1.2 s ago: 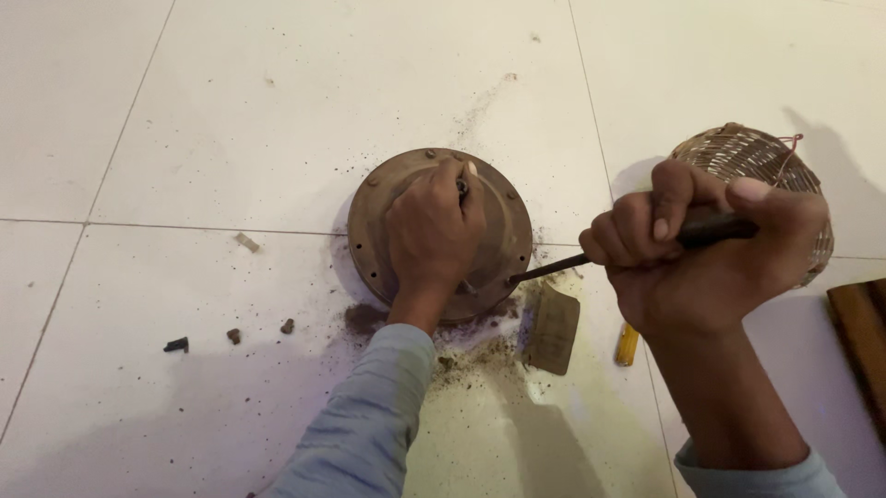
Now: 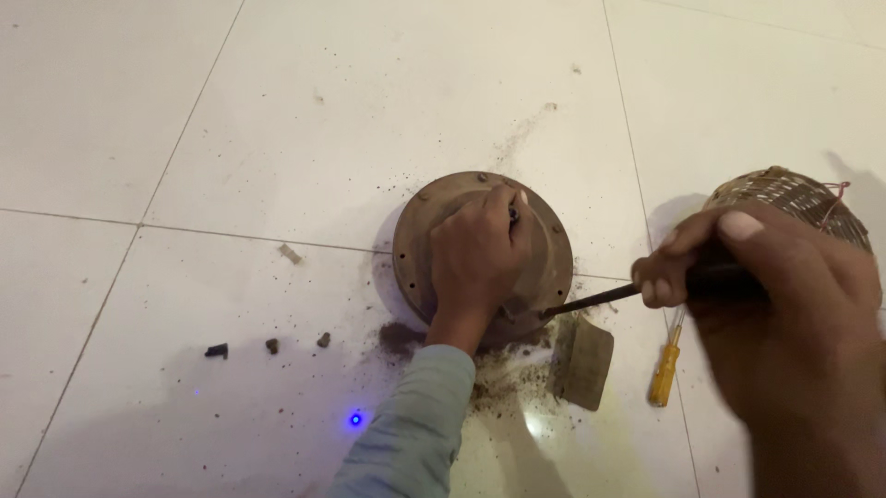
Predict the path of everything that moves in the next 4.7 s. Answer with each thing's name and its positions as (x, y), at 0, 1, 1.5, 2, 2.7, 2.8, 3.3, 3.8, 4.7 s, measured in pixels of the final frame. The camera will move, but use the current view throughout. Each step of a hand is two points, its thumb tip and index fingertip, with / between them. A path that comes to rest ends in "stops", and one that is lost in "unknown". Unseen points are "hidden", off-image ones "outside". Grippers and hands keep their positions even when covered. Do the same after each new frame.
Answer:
long black loop-handled screwdriver: (626, 290) (661, 311) (649, 311) (616, 298) (623, 284) (623, 285) (632, 284) (614, 292) (709, 284)
right hand: (754, 236)/(687, 252) (822, 260)/(812, 309) (812, 260)/(799, 302) (763, 246)/(708, 290) (782, 194)/(720, 259) (785, 191)/(723, 256) (805, 211)/(741, 280) (792, 229)/(715, 284) outside/(828, 289)

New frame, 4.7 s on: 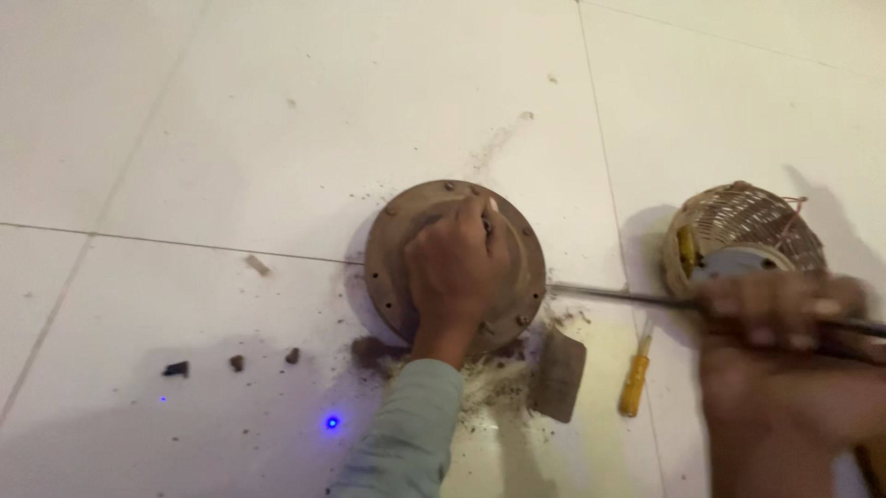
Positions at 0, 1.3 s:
long black loop-handled screwdriver: (671, 303) (562, 293)
right hand: (883, 280)/(781, 307) (694, 271)/(741, 235)

